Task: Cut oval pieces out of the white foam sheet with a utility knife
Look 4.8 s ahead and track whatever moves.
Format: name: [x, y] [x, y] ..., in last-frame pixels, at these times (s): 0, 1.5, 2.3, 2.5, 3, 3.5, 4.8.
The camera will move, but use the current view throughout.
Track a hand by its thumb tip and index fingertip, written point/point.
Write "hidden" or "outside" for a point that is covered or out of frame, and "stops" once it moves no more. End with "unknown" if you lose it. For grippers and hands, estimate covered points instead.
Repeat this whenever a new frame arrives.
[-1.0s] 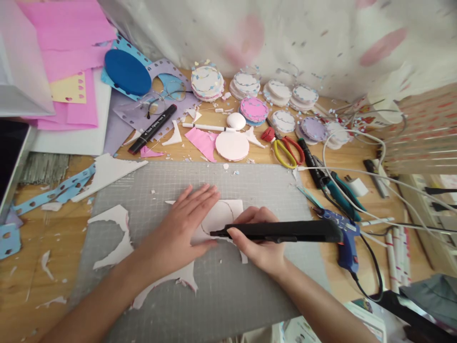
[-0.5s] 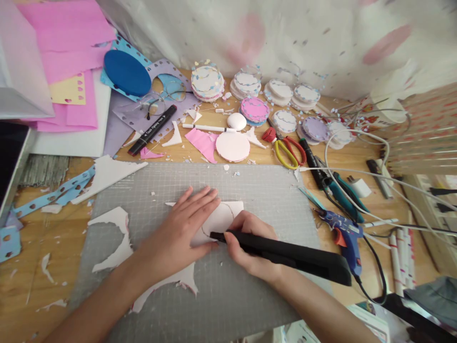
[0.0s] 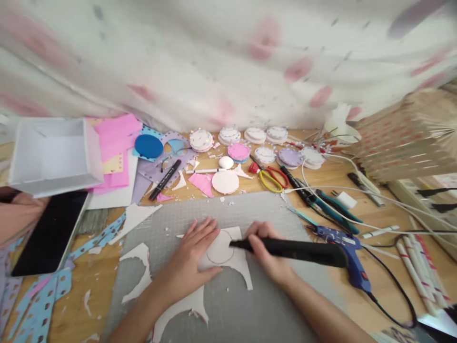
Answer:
white foam sheet with cutouts: [196, 291] [184, 316] [181, 312] [180, 318] [178, 313] [174, 335] [170, 249]
black utility knife: [289, 250] [273, 240] stops
left hand: [216, 263]/[223, 230] [205, 278]/[193, 273] unknown
right hand: [247, 237]/[256, 248] [235, 258]/[231, 245] [224, 260]/[228, 261] [227, 269]/[230, 270] [222, 302]/[212, 276] [227, 287]/[224, 288] [223, 263]/[223, 267]

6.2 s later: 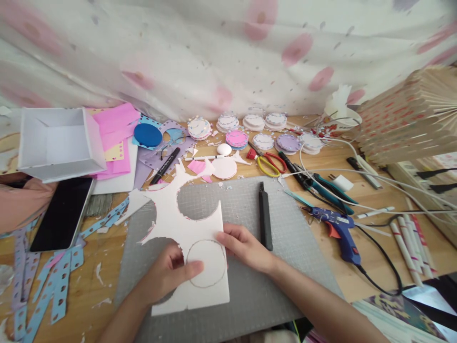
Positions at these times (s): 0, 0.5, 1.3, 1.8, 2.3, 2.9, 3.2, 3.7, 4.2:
white foam sheet with cutouts: [181, 228] [173, 216] [213, 271] [218, 258] [217, 255] [216, 257] [217, 257] stops
black utility knife: [265, 216] [265, 216] [280, 238] [245, 238] [231, 243] [227, 242] [231, 245] [230, 253] [268, 247]
left hand: [205, 264]/[216, 258] [195, 247]/[183, 261] [206, 263]/[211, 231] [222, 268]/[204, 228] [224, 268]/[204, 226] [224, 269]/[203, 226] [224, 266]/[203, 227] stops
right hand: [216, 235]/[215, 249] [227, 228]/[228, 238] [278, 234]/[270, 213] [251, 253]/[243, 223] [244, 262]/[231, 233] [242, 264]/[228, 229] [253, 270]/[226, 231] [253, 279]/[230, 237] [276, 259]/[258, 228]

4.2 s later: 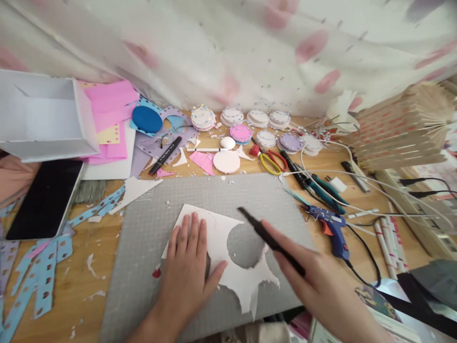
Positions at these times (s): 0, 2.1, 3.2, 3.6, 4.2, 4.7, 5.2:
white foam sheet with cutouts: [221, 253] [226, 213] [219, 208] [214, 230] [217, 265] [222, 270] [228, 258]
black utility knife: [273, 242] [305, 213] stops
left hand: [222, 259]/[206, 221] [178, 263]/[192, 246] [185, 254]/[191, 252] [163, 259]/[164, 254] [205, 247]/[200, 233] [210, 256]/[206, 241] [203, 247]/[198, 234]
right hand: [281, 253]/[263, 222] [235, 244]/[226, 251] [234, 253]/[213, 243] [287, 240]/[296, 260] [220, 250]/[220, 248] [225, 257]/[228, 260] [255, 231]/[249, 226]

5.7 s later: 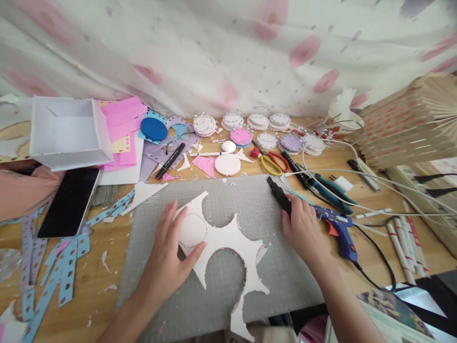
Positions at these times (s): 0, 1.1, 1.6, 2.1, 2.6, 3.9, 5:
white foam sheet with cutouts: [223, 237] [226, 237] [224, 236] [226, 233] [226, 229] [218, 229] [223, 227]
black utility knife: [286, 205] [276, 261] [261, 247] [303, 236] [243, 212] [236, 225] [264, 230]
left hand: [198, 240]/[189, 210] [207, 250]/[206, 219] [206, 250]/[205, 219] [215, 236]/[205, 200] [221, 233]/[208, 195] [222, 232]/[208, 194] [223, 231]/[204, 198]
right hand: [284, 210]/[283, 197] [277, 254]/[262, 230] [267, 246]/[257, 222] [288, 229]/[286, 223] [230, 217]/[228, 197] [227, 230]/[216, 215] [232, 217]/[235, 207]

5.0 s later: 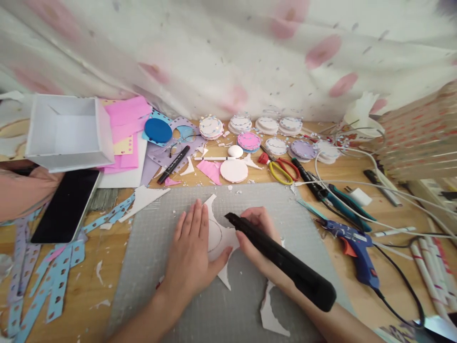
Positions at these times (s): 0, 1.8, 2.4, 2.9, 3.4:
white foam sheet with cutouts: [228, 240] [236, 256] [239, 262] [235, 264] [235, 266]
black utility knife: [282, 259] hidden [278, 255] [274, 266] [271, 273]
left hand: [228, 245]/[208, 207] [218, 263]/[224, 214] [235, 256]/[227, 207] [235, 254]/[227, 207] [234, 252]/[225, 207]

